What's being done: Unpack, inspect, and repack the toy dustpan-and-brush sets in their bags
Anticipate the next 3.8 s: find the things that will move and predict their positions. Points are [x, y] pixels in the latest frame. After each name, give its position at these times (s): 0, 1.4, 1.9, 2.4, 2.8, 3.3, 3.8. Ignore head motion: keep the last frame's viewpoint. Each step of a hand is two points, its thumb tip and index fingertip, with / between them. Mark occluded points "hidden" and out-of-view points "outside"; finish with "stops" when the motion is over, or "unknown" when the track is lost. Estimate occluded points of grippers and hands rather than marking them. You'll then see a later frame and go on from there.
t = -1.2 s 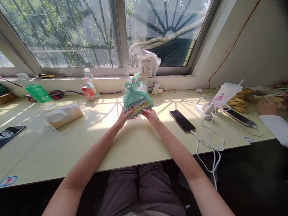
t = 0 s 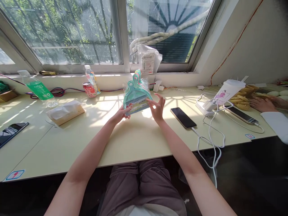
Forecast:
teal toy dustpan: [137, 98] [136, 91] [135, 92] [135, 92] [135, 92] [135, 93] [134, 109]
teal toy brush with blue bristles: [136, 98] [136, 91] [135, 92] [135, 92] [135, 92] [135, 94] [134, 109]
yellow printed label card: [137, 106] [136, 99] [135, 99] [135, 99] [135, 99] [135, 101] [135, 115]
clear plastic bag: [137, 101] [136, 93] [135, 94] [135, 94] [135, 94] [135, 95] [134, 111]
right hand: [149, 102]/[147, 99] [145, 97]/[146, 95] [155, 100]/[154, 99] [152, 106]/[149, 103] [145, 96]/[147, 93] [146, 103]/[147, 97] [146, 108]/[144, 104]

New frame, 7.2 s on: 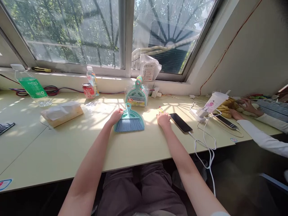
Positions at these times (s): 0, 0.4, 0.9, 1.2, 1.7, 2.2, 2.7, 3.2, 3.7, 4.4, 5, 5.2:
teal toy dustpan: [129, 120] [141, 125] [145, 123] [137, 122] [123, 120] [130, 118] [149, 123] [147, 122] [144, 119] [133, 108] [136, 115] [141, 111]
teal toy brush with blue bristles: [129, 121] [141, 126] [143, 122] [144, 119] [154, 123] [153, 120] [147, 125] [147, 125] [145, 121] [134, 110] [136, 116] [141, 110]
yellow printed label card: [160, 110] [165, 114] [165, 114] [165, 114] [165, 114] [165, 114] [165, 114] [165, 114] [165, 114] [151, 116] [157, 108] [145, 112]
left hand: [123, 112]/[125, 113] [136, 114]/[137, 116] [137, 112]/[138, 110] [134, 110]/[136, 109] [116, 111]/[116, 111] [120, 115]/[119, 118] [136, 116]/[138, 111] [131, 118]/[134, 120] [141, 111]/[143, 115] [133, 110]/[129, 103] [132, 110]/[132, 108] [139, 110]/[137, 107]
right hand: [157, 115]/[159, 115] [143, 113]/[142, 113] [141, 113]/[144, 115] [143, 110]/[143, 113] [152, 116]/[153, 116] [152, 114]/[153, 114] [143, 119]/[144, 118] [141, 120]/[142, 120] [147, 109]/[146, 109] [150, 114]/[151, 111] [152, 106]/[151, 105] [142, 111]/[141, 105]

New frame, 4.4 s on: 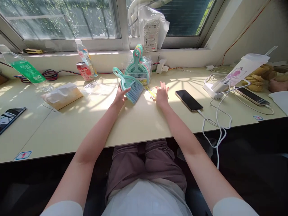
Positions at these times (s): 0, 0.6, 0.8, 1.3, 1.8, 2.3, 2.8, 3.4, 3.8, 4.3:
teal toy dustpan: [130, 86] [135, 94] [139, 88] [134, 85] [135, 86] [134, 86] [135, 85] [135, 94] [132, 93] [136, 85]
teal toy brush with blue bristles: [131, 88] [135, 95] [138, 88] [134, 86] [135, 86] [134, 87] [135, 86] [135, 94] [132, 93] [136, 86]
yellow printed label card: [153, 94] [158, 84] [143, 90] [141, 90] [140, 90] [139, 91] [139, 89] [140, 95] [136, 94] [138, 89]
clear plastic bag: [96, 89] [96, 89] [96, 89] [96, 89] [96, 89] [96, 89] [95, 89] [105, 91] [112, 82] [122, 73]
left hand: [129, 88]/[126, 81] [129, 88]/[130, 86] [136, 87]/[135, 84] [139, 94]/[133, 84] [135, 95]/[131, 84] [135, 95]/[132, 83] [115, 89]/[115, 86] [112, 96]/[113, 93] [109, 86]/[106, 75] [116, 84]/[106, 75]
right hand: [152, 93]/[152, 89] [152, 82]/[151, 81] [140, 88]/[140, 82] unknown

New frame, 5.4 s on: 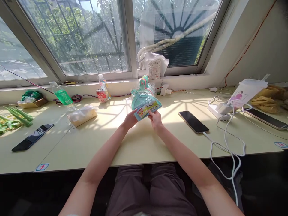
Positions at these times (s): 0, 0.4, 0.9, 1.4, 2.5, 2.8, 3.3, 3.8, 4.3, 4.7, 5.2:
teal toy dustpan: [144, 104] [147, 103] [146, 103] [145, 103] [145, 102] [146, 101] [148, 100] [147, 103] [147, 102] [147, 103] [139, 103]
teal toy brush with blue bristles: [144, 105] [147, 104] [146, 103] [145, 103] [145, 102] [146, 101] [148, 100] [147, 104] [147, 103] [147, 103] [139, 103]
yellow printed label card: [147, 109] [150, 108] [149, 109] [147, 110] [148, 108] [147, 108] [150, 106] [149, 109] [149, 108] [148, 108] [140, 108]
clear plastic bag: [142, 99] [145, 100] [146, 101] [145, 103] [145, 103] [145, 103] [147, 102] [146, 104] [146, 104] [146, 105] [138, 105]
left hand: [137, 108]/[142, 108] [143, 110]/[146, 108] [143, 109]/[145, 107] [142, 111]/[142, 108] [141, 110]/[141, 107] [141, 110]/[141, 107] [146, 111]/[149, 110] [144, 110]/[145, 107] [145, 111]/[144, 109] [143, 112]/[143, 108] [132, 111]/[135, 110]
right hand: [147, 109]/[149, 109] [150, 109]/[151, 108] [149, 108]/[151, 107] [155, 103]/[155, 107] [149, 108]/[152, 104] [149, 109]/[153, 105] [152, 107]/[155, 102] [151, 109]/[154, 105] [151, 108]/[154, 107] [152, 106]/[153, 108] [149, 112]/[148, 107]

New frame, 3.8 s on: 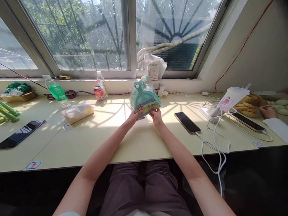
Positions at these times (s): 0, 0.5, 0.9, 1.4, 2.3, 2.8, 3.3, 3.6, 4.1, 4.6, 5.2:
teal toy dustpan: [146, 103] [145, 102] [144, 103] [136, 103] [145, 103] [129, 102] [116, 101] [114, 102] stops
teal toy brush with blue bristles: [146, 103] [145, 103] [144, 103] [136, 104] [145, 103] [129, 102] [116, 101] [114, 102] stops
yellow printed label card: [148, 108] [147, 107] [146, 108] [138, 107] [147, 107] hidden hidden hidden hidden hidden hidden
clear plastic bag: [145, 104] [144, 104] [143, 105] [136, 105] [145, 104] [129, 103] [116, 102] [114, 103] stops
bagged teal dustpan-and-brush set: hidden hidden hidden hidden hidden [141, 95] [141, 95] [141, 95] [140, 104] [142, 94] [145, 99]
yellow printed label card: hidden hidden hidden hidden hidden [140, 102] [140, 102] [140, 102] [140, 113] [143, 102] [146, 107]
left hand: [144, 109]/[143, 106] [144, 110]/[143, 108] [142, 111]/[141, 107] [131, 110]/[133, 109] [139, 109]/[139, 108] unknown
right hand: [149, 108]/[152, 105] [150, 107]/[152, 107] [151, 106]/[151, 108] [148, 111]/[147, 106] [154, 109]/[155, 106] [147, 106]/[148, 104] [149, 102]/[150, 102] [151, 105]/[151, 105] [151, 108]/[151, 109] [153, 102]/[153, 98] [158, 100]/[155, 100]

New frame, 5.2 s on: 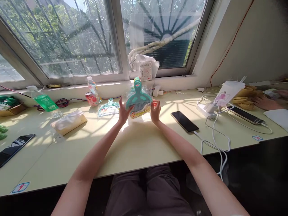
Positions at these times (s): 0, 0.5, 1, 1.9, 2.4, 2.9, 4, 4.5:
bagged teal dustpan-and-brush set: [139, 103] [125, 119] [126, 117] [115, 107] [129, 108] [105, 110] [108, 111] [110, 111]
yellow printed label card: [140, 112] [128, 136] [129, 137] [152, 118] [164, 113] stops
bagged pink dustpan-and-brush set: hidden [135, 102] [136, 97] [136, 103] [136, 103] [132, 113] [134, 95] [134, 98]
left hand: [134, 107]/[129, 99] [120, 117]/[120, 114] [120, 117]/[121, 112] [110, 111]/[109, 108] [121, 110]/[120, 106] [99, 110]/[101, 109] [106, 113]/[105, 111] [106, 113]/[106, 111]
right hand: [152, 103]/[150, 102] [143, 107]/[143, 106] [145, 102]/[147, 99] [147, 118]/[146, 120] [144, 112]/[143, 114] [141, 107]/[140, 107] [135, 100]/[134, 100] [137, 96]/[137, 92]

